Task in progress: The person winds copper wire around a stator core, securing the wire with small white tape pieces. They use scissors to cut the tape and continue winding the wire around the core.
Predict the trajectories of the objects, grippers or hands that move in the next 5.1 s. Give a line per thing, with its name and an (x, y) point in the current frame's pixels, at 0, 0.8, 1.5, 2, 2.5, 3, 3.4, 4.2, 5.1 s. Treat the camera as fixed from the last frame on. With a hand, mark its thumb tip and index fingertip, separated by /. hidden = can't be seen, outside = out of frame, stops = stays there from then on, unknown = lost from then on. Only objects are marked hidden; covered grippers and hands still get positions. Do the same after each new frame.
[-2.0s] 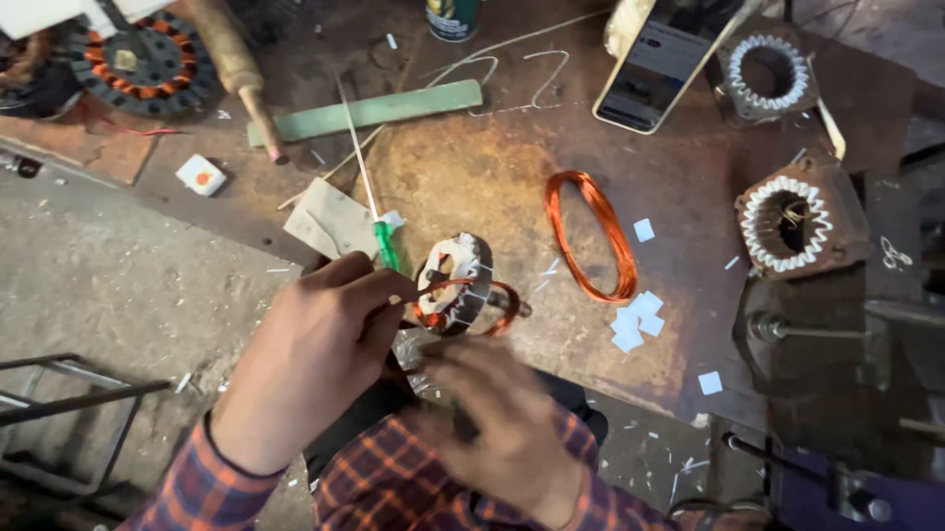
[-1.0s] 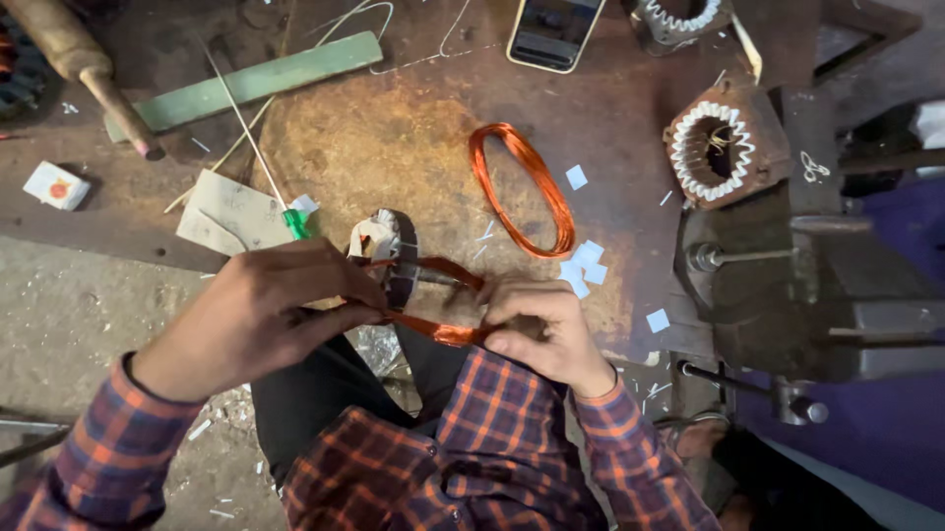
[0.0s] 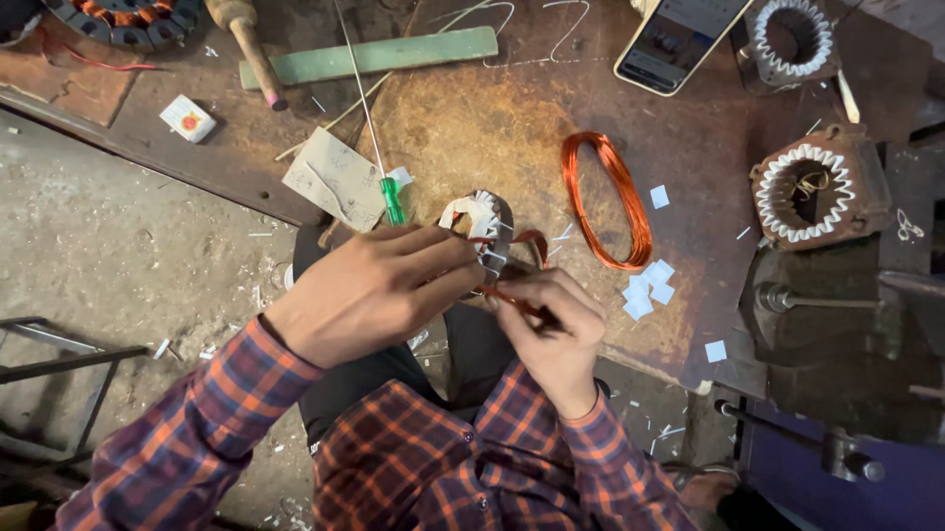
small stator core with white insulation and shaft: (478, 236) (476, 239) (469, 236) (470, 236) (471, 236) (469, 236) (474, 231) (465, 244) (491, 221)
small copper wire coil: (511, 271) (516, 261) (523, 265) (503, 273) (513, 296) (514, 281) (526, 276) (537, 272) (516, 290)
left hand: (442, 302)/(469, 269) (445, 292)/(463, 267) (474, 299)/(469, 271) (473, 253)/(452, 256) (475, 239)/(450, 261) (475, 240)/(445, 255) (477, 246)/(455, 237) (508, 303)/(535, 291) (505, 258)/(502, 245)
right hand: (502, 297)/(505, 284) (507, 285)/(515, 278) (534, 310)/(524, 292) (518, 245)/(522, 228) (519, 263)/(513, 252) (498, 345)/(519, 303) (490, 332)/(533, 284) (539, 328)/(539, 309) (525, 260)/(532, 244)

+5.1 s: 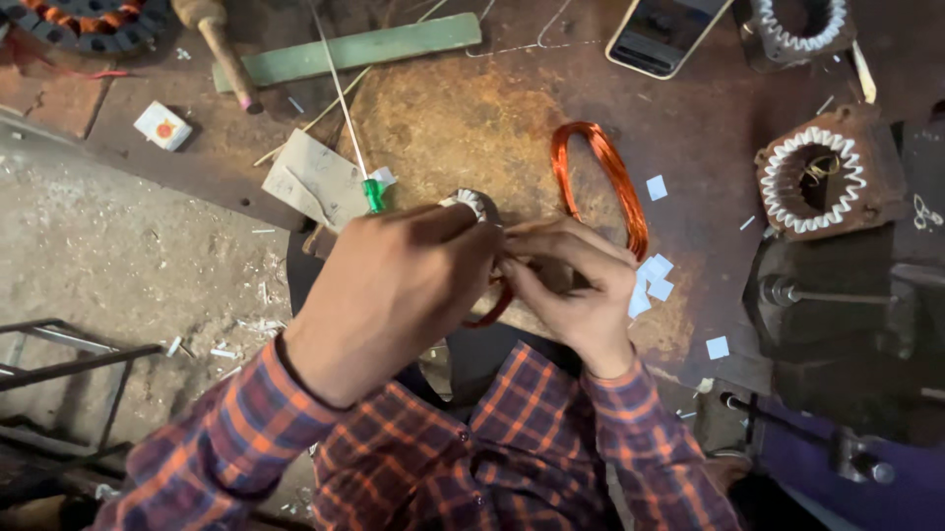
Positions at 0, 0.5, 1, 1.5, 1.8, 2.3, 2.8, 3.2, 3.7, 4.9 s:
small stator core with white insulation and shaft: (472, 218) (487, 248) (482, 259) (467, 248) (477, 240) (476, 243) (473, 233) (480, 244) stops
small copper wire coil: (495, 295) (497, 277) (476, 280) (477, 290) (493, 284) (485, 278) (488, 268) (495, 296) (498, 284) (520, 284)
left hand: (479, 263)/(475, 249) (478, 252)/(471, 241) (468, 243)/(470, 237) (445, 261)/(455, 247) (485, 276)/(466, 253) (465, 269)/(464, 248) (446, 260)/(444, 246) (484, 305)/(484, 280) (458, 310)/(455, 291) (470, 295)/(472, 277)
right hand: (508, 259)/(513, 244) (530, 251)/(528, 229) (512, 254)/(511, 235) (516, 263)/(531, 247) (516, 288)/(539, 283) (517, 288)/(531, 292) (433, 336)/(460, 295) (457, 350)/(475, 336) (498, 322)/(510, 298) (528, 329)/(574, 258)

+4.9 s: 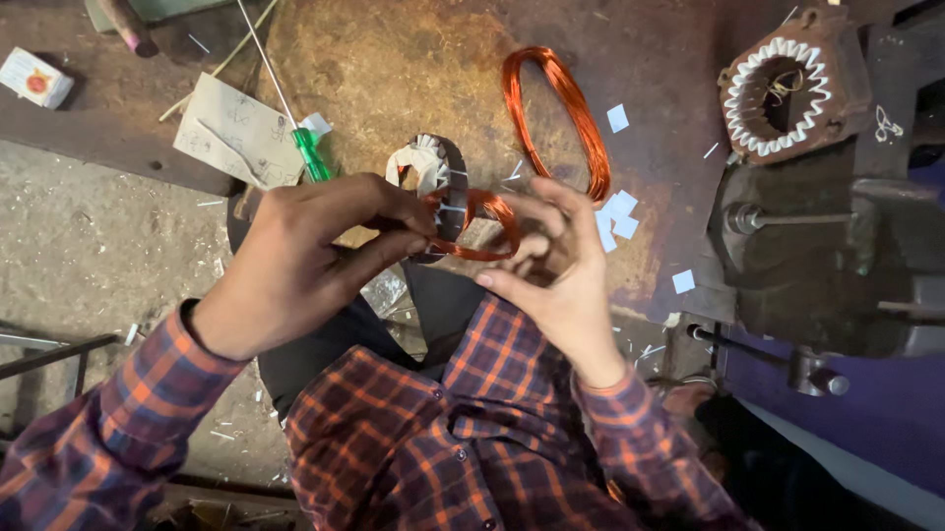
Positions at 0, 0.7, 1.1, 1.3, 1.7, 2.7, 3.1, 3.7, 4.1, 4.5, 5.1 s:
small stator core with white insulation and shaft: (430, 189) (430, 189) (430, 189) (430, 189) (430, 185) (423, 188) (416, 195) (405, 178) (397, 177) (411, 176) (413, 183)
small copper wire coil: (472, 224) (461, 228) (459, 220) (458, 216) (472, 218) (457, 205) (450, 207) (450, 208) (442, 205) (454, 211) (450, 211)
left hand: (418, 242)/(417, 222) (414, 257)/(411, 240) (420, 281)/(416, 247) (417, 260)/(410, 238) (398, 254)/(420, 227) (414, 246)/(399, 236) (401, 247)/(401, 231) (414, 244)/(389, 212) (413, 250)/(391, 213) (422, 196)/(389, 183) (409, 190)/(389, 176)
right hand: (489, 272)/(533, 189) (562, 240)/(594, 205) (456, 274)/(460, 252) (468, 249)/(471, 234) (464, 241)/(471, 236) (468, 237)/(477, 224) (472, 233)/(479, 222) (458, 251)/(433, 235) (450, 247)/(441, 234) (453, 248)/(447, 240) (457, 250)/(448, 236)

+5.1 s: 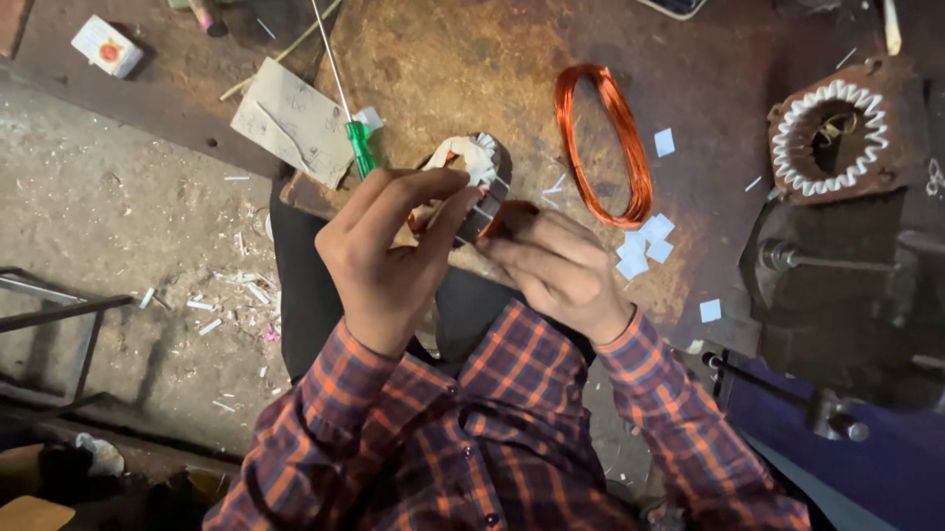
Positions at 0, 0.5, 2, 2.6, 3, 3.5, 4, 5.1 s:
small stator core with white insulation and shaft: (468, 186) (471, 184) (469, 197) (457, 178) (464, 180) (459, 187) (461, 183) (436, 167)
small copper wire coil: (499, 218) (487, 221) (487, 226) (485, 206) (498, 212) (507, 218) (494, 228) (454, 191)
left hand: (463, 193)/(447, 177) (455, 199)/(420, 217) (449, 237)/(445, 219) (482, 243)/(446, 219) (475, 239)/(449, 228) (481, 242)/(453, 226) (468, 239)/(442, 216) (440, 216)/(419, 205)
right hand: (497, 257)/(491, 242) (506, 227)/(516, 227) (507, 227)/(518, 224) (492, 250)/(507, 239) (507, 247)/(508, 243) (529, 253)/(525, 234) (548, 274)/(523, 244) (511, 279)/(508, 263)

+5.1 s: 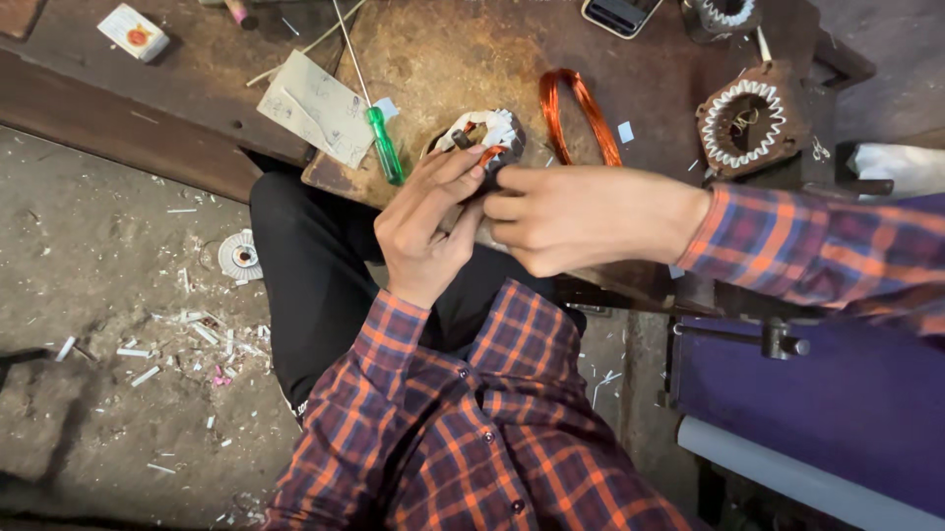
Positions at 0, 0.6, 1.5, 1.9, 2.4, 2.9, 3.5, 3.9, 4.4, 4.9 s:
small stator core with white insulation and shaft: (480, 148) (481, 147) (520, 155) (512, 135) (504, 157) (485, 152) (484, 158) (486, 158) (479, 176) (480, 158)
small copper wire coil: (496, 165) (498, 170) (482, 181) (474, 178) (460, 181) (454, 195) (453, 208) (455, 198) (446, 216) (442, 194)
left hand: (482, 188)/(473, 173) (509, 198)/(488, 173) (543, 158)/(554, 131) (546, 155)/(549, 125) (536, 144)/(535, 130) (518, 153)/(517, 139) (518, 164)/(526, 140) (509, 150)/(509, 139) (500, 160)/(504, 159) (503, 152)/(511, 143)
right hand: (542, 236)/(539, 223) (523, 169)/(523, 166) (539, 173)/(586, 147) (546, 151)/(565, 138) (537, 156)/(555, 142) (522, 162)/(535, 149) (518, 168)/(535, 156) (523, 168)/(538, 156) (521, 176)/(530, 166) (531, 165)/(548, 157)

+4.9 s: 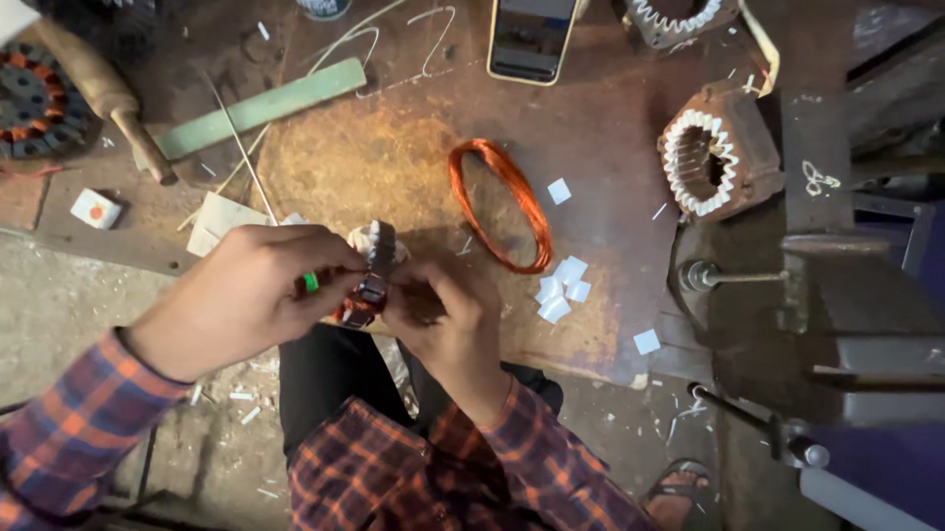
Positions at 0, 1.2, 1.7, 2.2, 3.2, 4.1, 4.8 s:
small stator core with white insulation and shaft: (372, 271) (346, 283) (346, 283) (346, 283) (346, 283) hidden hidden
small white insulation piece: hidden hidden (548, 376) (376, 457) (239, 468) hidden hidden
left hand: (345, 291)/(359, 276) (310, 329)/(288, 331) (403, 456)/(389, 447) (376, 460)/(379, 451) (205, 501)/(238, 483) outside outside
right hand: (395, 289)/(406, 281) (487, 344)/(503, 340) (546, 395)/(551, 374) (387, 468)/(377, 443) (257, 455)/(242, 444) (305, 511)/(296, 496) (335, 474)/(324, 462)

